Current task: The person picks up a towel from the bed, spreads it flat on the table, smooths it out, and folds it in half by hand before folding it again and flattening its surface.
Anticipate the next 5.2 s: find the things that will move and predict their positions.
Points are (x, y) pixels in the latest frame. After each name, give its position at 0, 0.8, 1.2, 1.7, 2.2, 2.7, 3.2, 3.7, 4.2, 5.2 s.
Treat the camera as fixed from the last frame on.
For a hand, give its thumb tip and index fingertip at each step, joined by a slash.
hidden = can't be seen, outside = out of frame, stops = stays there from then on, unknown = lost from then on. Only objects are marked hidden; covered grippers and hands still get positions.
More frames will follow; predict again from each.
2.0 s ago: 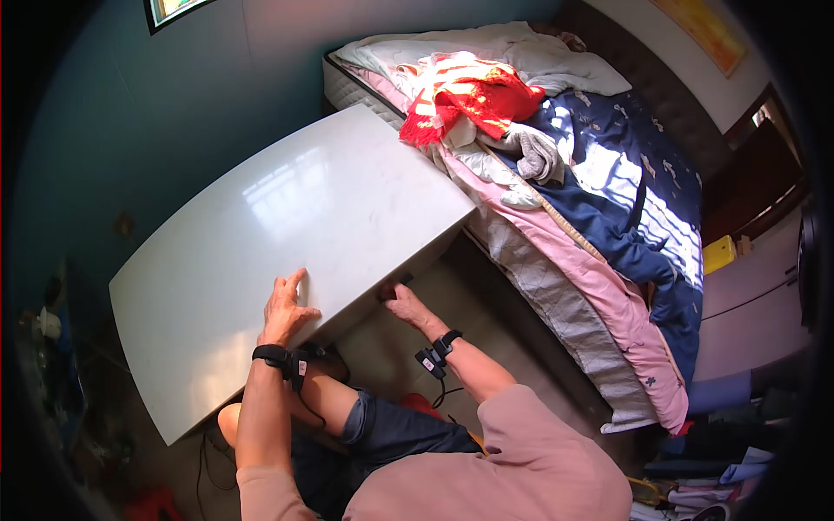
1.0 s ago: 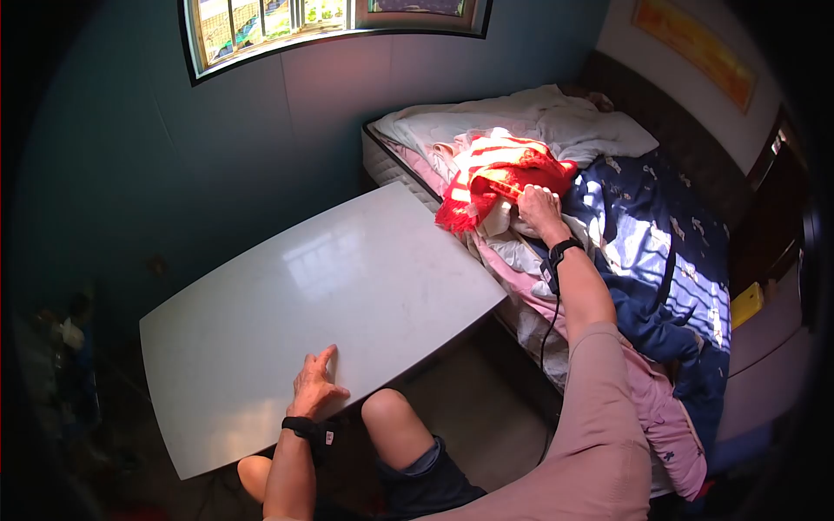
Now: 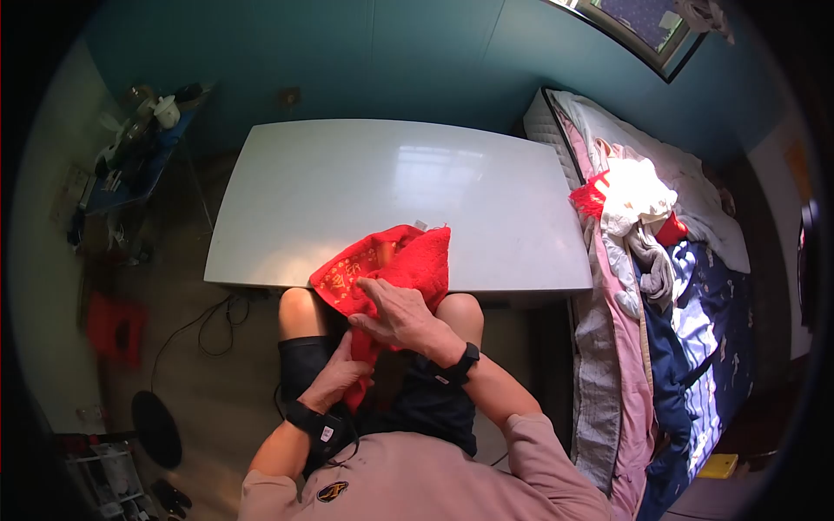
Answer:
red towel with gold lettering: (388, 270) (399, 359) (384, 367) (384, 366) (382, 363) (380, 362) (394, 370) (420, 265) (406, 204) (405, 209)
left hand: (372, 369)/(369, 329) (241, 413)/(254, 360) (254, 352)/(242, 331) (284, 354)/(281, 340) (261, 360)/(260, 354) (261, 371)/(259, 359) (222, 319)/(216, 318) (167, 183)/(168, 184) (292, 142)/(284, 133) (299, 220)/(285, 191)
right hand: (355, 319)/(365, 286) (527, 389)/(524, 369) (515, 362)/(513, 352) (480, 309)/(489, 305) (480, 306)/(487, 299) (479, 317)/(481, 312) (571, 317)/(573, 312) (640, 217)/(636, 220) (531, 169)/(538, 169) unknown

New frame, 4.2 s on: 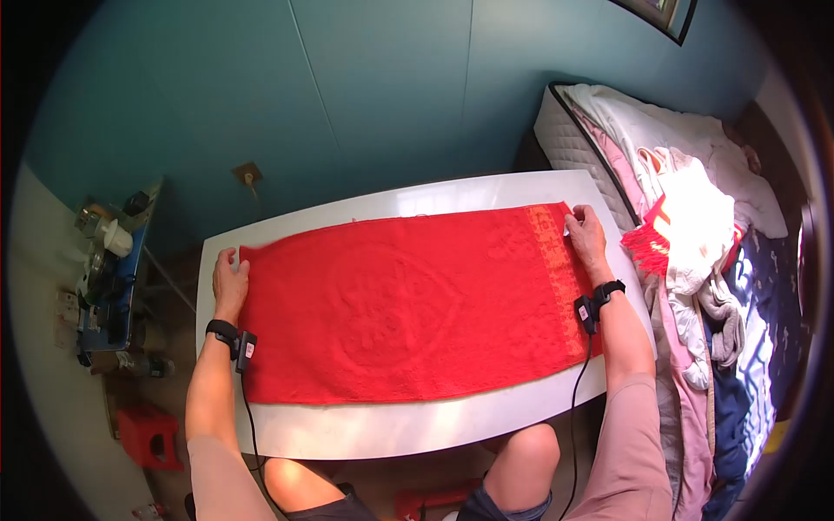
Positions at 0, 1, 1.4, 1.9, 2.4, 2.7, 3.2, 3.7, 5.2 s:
red towel with gold lettering: (410, 310) (412, 314) (401, 330) (413, 330) (411, 325) (415, 321) (424, 315) (417, 321) (410, 323)
left hand: (244, 261)/(232, 250) (281, 371)/(253, 338) (272, 359)/(246, 327) (287, 301)/(260, 272) (285, 302)/(260, 272) (283, 303)/(257, 273) (323, 357)/(301, 321) (282, 363)/(259, 331) (401, 362)/(386, 322)

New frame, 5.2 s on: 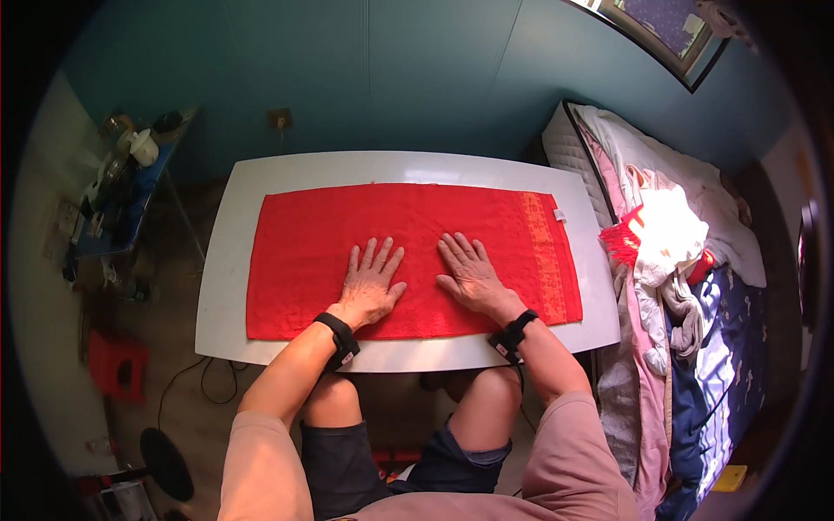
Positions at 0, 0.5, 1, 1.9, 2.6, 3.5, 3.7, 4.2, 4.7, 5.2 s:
red towel with gold lettering: (414, 260) (407, 259) (401, 260) (405, 262) (389, 261) (399, 261) (395, 259) (383, 256) stops
left hand: (404, 286)/(397, 250) (279, 270)/(264, 239) (321, 221)/(315, 194) (445, 214)/(431, 183) (276, 207)/(264, 187) (386, 245)/(376, 210) (274, 247)/(255, 222) (398, 317)/(388, 270) (274, 314)/(257, 272) (301, 300)/(280, 257)
right hand: (439, 280)/(443, 243) (536, 265)/(549, 236) (483, 219)/(489, 193) (532, 226)/(542, 204) (535, 223)/(543, 203) (535, 223)/(544, 202) (535, 223)/(545, 203) (535, 221)/(545, 202) (537, 222)/(546, 203) (497, 275)/(507, 237)

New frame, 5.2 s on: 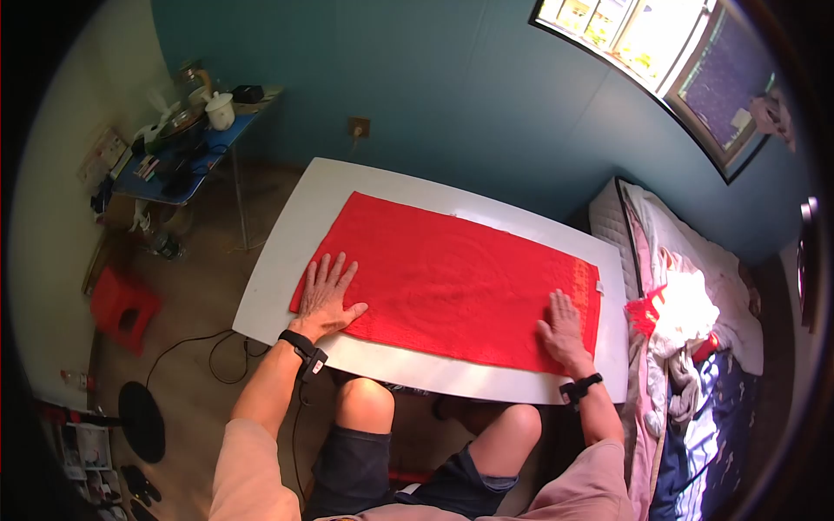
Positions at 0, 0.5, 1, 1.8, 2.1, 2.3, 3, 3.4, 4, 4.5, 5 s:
red towel with gold lettering: (451, 285) (472, 296) (477, 296) (471, 292) (471, 295) (471, 292) (493, 301) (482, 296) (464, 288) (440, 281) (422, 276)
left hand: (364, 307)/(353, 262) (360, 299)/(350, 259) (364, 302)/(352, 260) (369, 262)/(362, 230) (367, 262)/(362, 230) unknown
right hand: (539, 324)/(554, 293) (481, 340)/(487, 305) (564, 334)/(582, 309) (580, 301)/(597, 287) unknown

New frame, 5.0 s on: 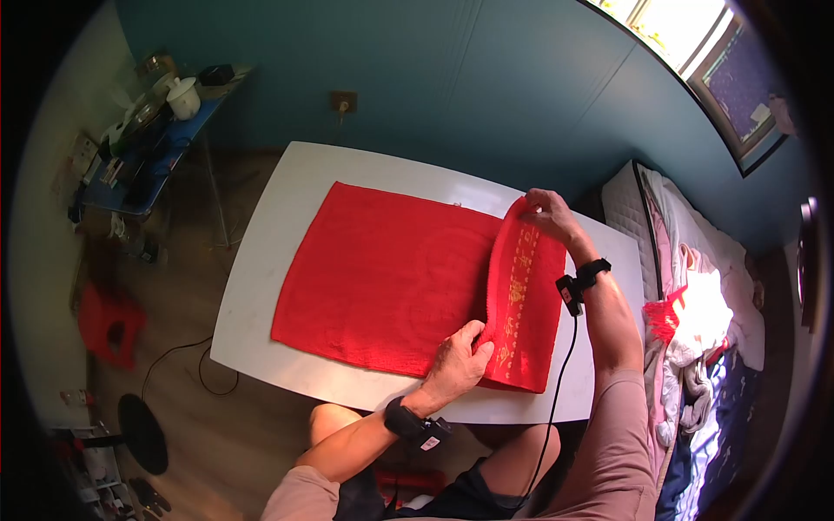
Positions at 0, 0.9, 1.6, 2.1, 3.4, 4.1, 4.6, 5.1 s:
red towel with gold lettering: (424, 287) (351, 277) (368, 285) (388, 334) outside outside (531, 369) (493, 318)
left hand: (488, 342)/(488, 335) (283, 321)/(273, 316) (282, 316)/(273, 313) (270, 341)/(257, 339) outside outside (450, 263)/(456, 262) (442, 213)/(441, 211)
right hand: (524, 217)/(522, 210) (342, 180)/(342, 176) (347, 200)/(341, 188) (474, 200)/(474, 164) (631, 512)/(636, 509) (619, 518)/(625, 512) (628, 303)/(625, 301) (562, 245)/(562, 248)

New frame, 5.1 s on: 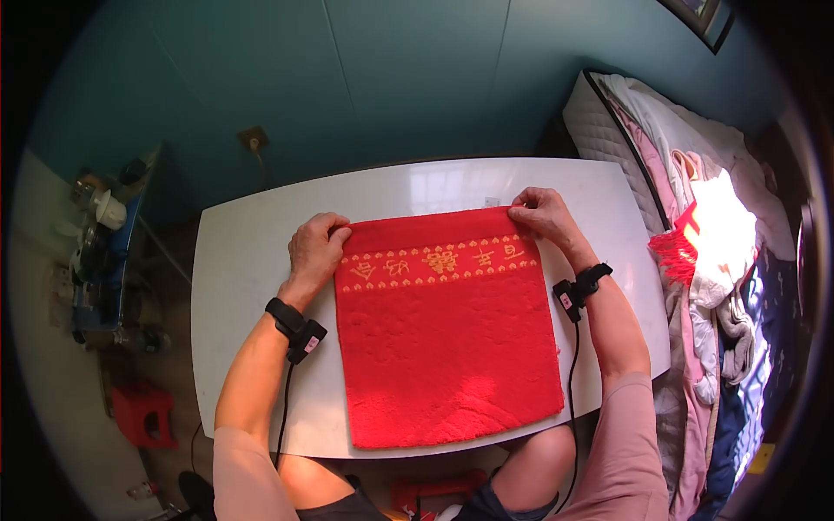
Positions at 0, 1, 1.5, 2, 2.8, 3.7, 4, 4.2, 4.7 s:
red towel with gold lettering: (446, 328) (453, 337) (446, 344) (448, 355) (441, 387) (432, 413) (425, 392) stops
left hand: (346, 231)/(346, 227) (395, 260)/(371, 219) (406, 300)/(374, 257) (429, 330)/(405, 283) (412, 381)/(377, 341) (424, 423)/(398, 391) (376, 416)/(345, 383) (361, 417)/(332, 384) (214, 450)/(175, 422)
right hand: (513, 209)/(516, 212) (507, 242)/(520, 205) (441, 307)/(447, 257) (448, 339)/(456, 282) (483, 381)/(499, 335) (437, 425)/(438, 390) (482, 405)/(492, 365) (529, 389)/(544, 349) (486, 402)/(504, 362)

